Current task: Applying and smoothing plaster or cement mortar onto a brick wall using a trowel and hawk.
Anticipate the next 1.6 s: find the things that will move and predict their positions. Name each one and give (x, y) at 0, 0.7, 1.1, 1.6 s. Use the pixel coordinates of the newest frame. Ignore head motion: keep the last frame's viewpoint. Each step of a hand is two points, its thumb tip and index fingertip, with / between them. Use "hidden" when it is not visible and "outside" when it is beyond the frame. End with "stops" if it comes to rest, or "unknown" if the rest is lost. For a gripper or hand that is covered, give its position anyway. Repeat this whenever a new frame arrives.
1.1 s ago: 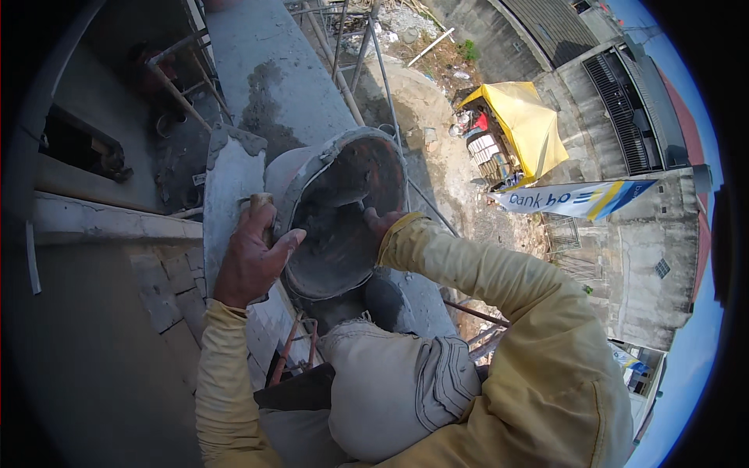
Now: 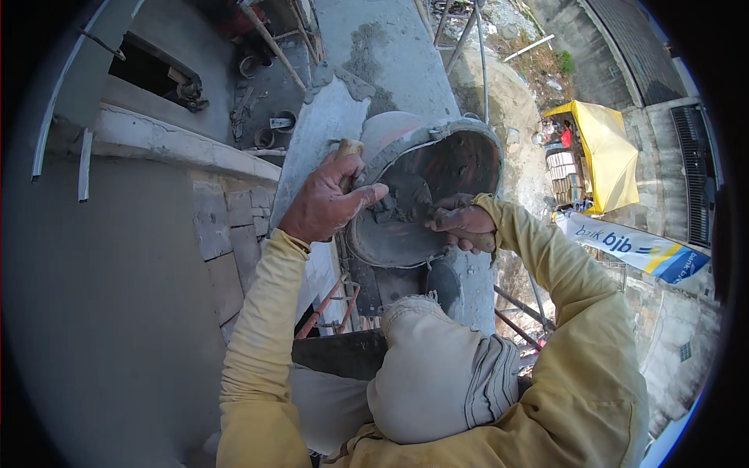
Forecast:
mortar-stained plastic bucket: (421, 191) (405, 136) (374, 145) (374, 145)
pointed trowel with wooden handle: (424, 211) (434, 169) (449, 159) (422, 144)
flat rectangular plastering hawk: (321, 150) (321, 196) (310, 216) (176, 162)
left hand: (381, 190)/(364, 185) (349, 161)/(345, 171) (288, 176)/(306, 174) (155, 207)/(164, 194)
right hand: (433, 228)/(431, 228) (452, 177)/(420, 179) (472, 196)/(440, 178) (448, 197)/(416, 170)

